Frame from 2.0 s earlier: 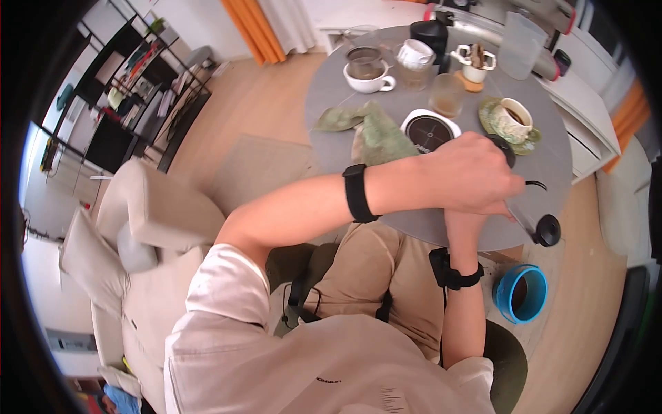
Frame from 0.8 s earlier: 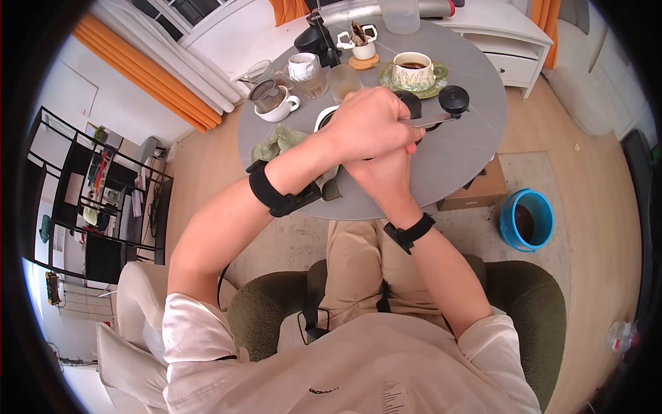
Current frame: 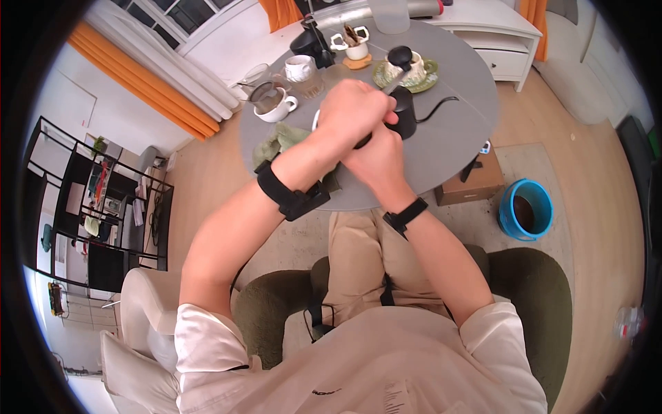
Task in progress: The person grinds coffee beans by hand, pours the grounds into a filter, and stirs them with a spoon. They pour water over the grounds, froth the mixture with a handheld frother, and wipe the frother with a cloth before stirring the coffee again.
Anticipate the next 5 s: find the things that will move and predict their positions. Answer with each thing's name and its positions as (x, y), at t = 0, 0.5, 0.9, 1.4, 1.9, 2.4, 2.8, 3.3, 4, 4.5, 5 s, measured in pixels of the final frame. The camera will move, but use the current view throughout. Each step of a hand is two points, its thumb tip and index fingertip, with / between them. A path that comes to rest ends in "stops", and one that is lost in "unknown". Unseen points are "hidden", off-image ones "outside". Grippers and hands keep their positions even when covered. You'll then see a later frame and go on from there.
black hand coffee grinder body: (362, 140) (358, 128) (360, 126) (358, 127) (364, 130) (366, 130) (361, 130) (360, 129) (366, 152) (372, 138) (365, 120)
grinder lid with metal crank and black knob: (390, 86) (392, 83) (363, 69) (291, 159) (310, 168) stops
left hand: (388, 101)/(383, 117) (398, 80)/(397, 104) (365, 53)/(357, 85) (299, 129)/(306, 131) (303, 167)/(310, 155) (270, 158)/(277, 126) (256, 162)/(270, 138) (299, 192)/(318, 175) (301, 142)/(315, 139) (296, 158)/(311, 156) (281, 187)/(291, 180)
right hand: (335, 139)/(352, 118) (343, 139)/(361, 108) (342, 139)/(357, 115) (343, 139)/(359, 120) (342, 139)/(355, 121) (341, 137)/(353, 125) (343, 143)/(351, 127) (344, 140)/(355, 121) (343, 161)/(352, 136) (346, 152)/(356, 127) (355, 113)/(360, 98)

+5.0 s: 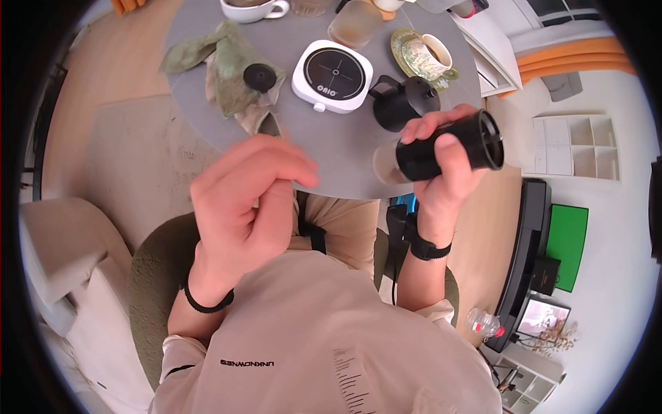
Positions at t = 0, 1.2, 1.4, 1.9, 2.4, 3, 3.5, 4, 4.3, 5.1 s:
black hand coffee grinder body: (440, 150) (456, 262) (451, 277) (522, 43) outside outside outside outside outside outside
left hand: (272, 176)/(303, 177) outside outside outside outside unknown
right hand: (438, 136)/(445, 115) (469, 256)/(470, 242) (462, 269)/(462, 257) outside/(499, 3) unknown

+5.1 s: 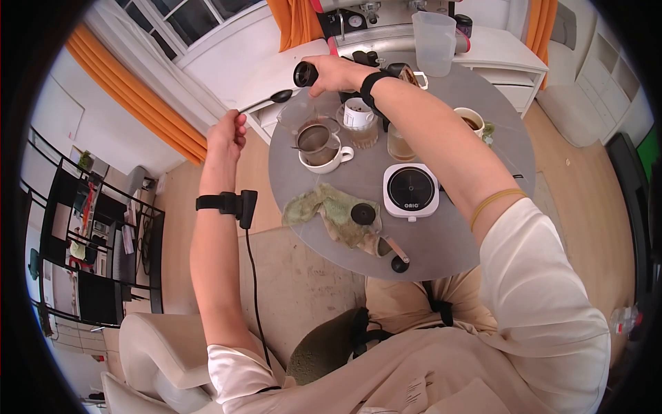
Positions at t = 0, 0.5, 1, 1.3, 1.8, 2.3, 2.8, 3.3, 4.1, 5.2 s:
black hand coffee grinder body: (312, 78) (308, 75) (315, 76) (318, 74) (318, 72) (312, 79) (310, 83) (318, 72) (311, 79) (484, 225)
long black spoon: (263, 101) (264, 74) (258, 76) (280, 117) (283, 114) (247, 67) (277, 56) (290, 123) (263, 66) (296, 116)
left hand: (235, 109)/(238, 114) (237, 73)/(243, 86) (245, 69)/(236, 79) (264, 107)/(262, 119) (257, 118)/(260, 122) (216, 74)/(219, 79) (273, 57)/(255, 67) (275, 116)/(272, 124) (237, 71)/(234, 80) (291, 171)/(286, 167)
right hand: (311, 95)/(302, 73) (301, 94)/(297, 74) (292, 81)/(299, 66) (291, 77)/(299, 62) (294, 76)/(301, 63) (288, 80)/(291, 71) (283, 87)/(286, 74) (296, 75)/(302, 58) (288, 88)/(290, 72) (465, 252)/(468, 220)

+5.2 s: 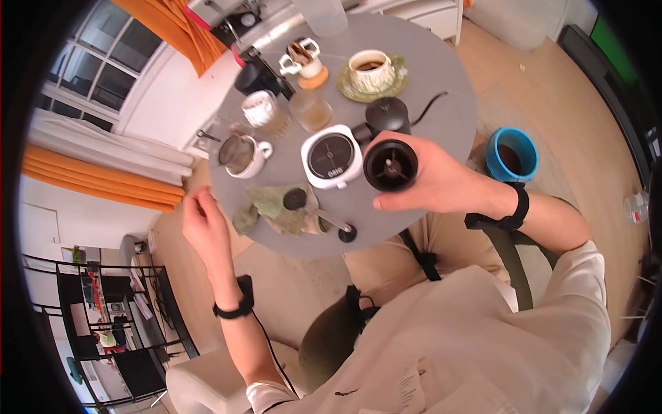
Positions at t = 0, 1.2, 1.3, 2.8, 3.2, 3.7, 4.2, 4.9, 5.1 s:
black hand coffee grinder body: (390, 167) (383, 180) stops
grinder lid with metal crank and black knob: (322, 214) (328, 201) (336, 201) (334, 194) (342, 195) (346, 190) (353, 188) (334, 182) (338, 160)
left hand: (206, 192)/(205, 190) (346, 214)/(342, 201) (349, 216)/(345, 191) (325, 212)/(336, 178) (318, 211)/(330, 175) (357, 217)/(358, 183) (380, 205)/(373, 171) (300, 169)/(286, 198) (315, 125)/(292, 145)
right hand: (376, 206)/(368, 168) (380, 205)/(369, 169) (381, 204)/(370, 169) (375, 197)/(379, 151) (371, 207)/(377, 179) (366, 206)/(380, 181) (367, 207)/(378, 176) stops

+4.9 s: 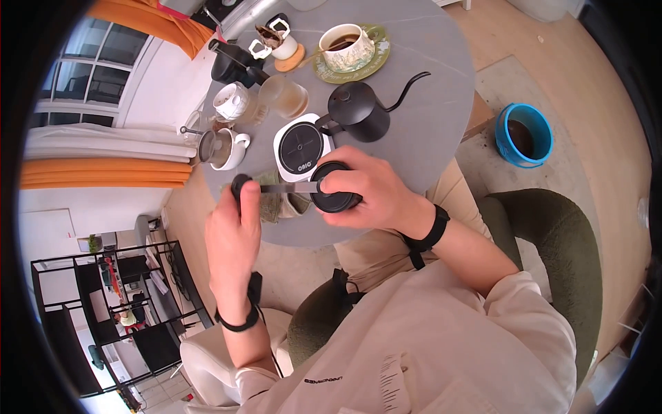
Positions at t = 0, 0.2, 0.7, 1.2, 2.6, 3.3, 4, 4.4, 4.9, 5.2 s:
grinder lid with metal crank and black knob: (291, 187) (295, 163) (320, 183) (354, 210) (313, 145) (355, 195) (334, 226) (320, 226) (311, 224) (305, 219)
left hand: (250, 182)/(247, 205) (262, 132)/(249, 149) (444, 180)/(411, 157) (421, 262)/(403, 254) (310, 104)/(294, 97) (413, 238)/(426, 224) (375, 284)/(351, 299) (331, 279)/(303, 290) (316, 268)/(289, 278) (304, 257)/(276, 267)
right hand: (325, 211)/(319, 186) (326, 212)/(321, 188) (332, 214)/(324, 183) (320, 220)/(313, 158) (336, 205)/(323, 158) (340, 207)/(328, 163) (332, 206)/(326, 163) stops

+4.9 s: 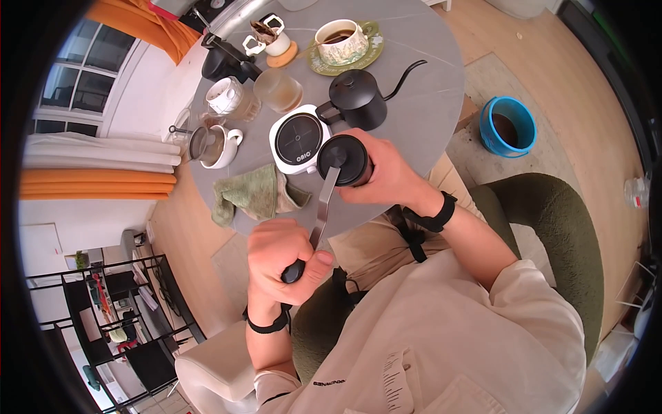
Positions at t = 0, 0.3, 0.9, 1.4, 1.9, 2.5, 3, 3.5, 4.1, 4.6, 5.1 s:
grinder lid with metal crank and black knob: (323, 205) (315, 201) (305, 191) (298, 172) (304, 135) (343, 119) (351, 156) (360, 200) (304, 192) (309, 124) hidden
left hand: (330, 251)/(301, 265) (316, 241)/(286, 255) (287, 209)/(263, 227) (269, 163)/(253, 180) (298, 93)/(278, 108) (378, 62)/(355, 67) (454, 155)/(446, 125) (405, 254)/(389, 252) (294, 217)/(270, 216) (294, 119)/(281, 103) (415, 113)/(407, 85)
right hand: (340, 191)/(331, 146) (341, 190)/(331, 145) (342, 191)/(330, 144) (342, 188)/(330, 144) (343, 189)/(332, 145) (346, 189)/(333, 146) (350, 197)/(330, 154) (340, 192)/(331, 148) (360, 196)/(331, 169) (366, 198)/(339, 173) (362, 195)/(341, 172)

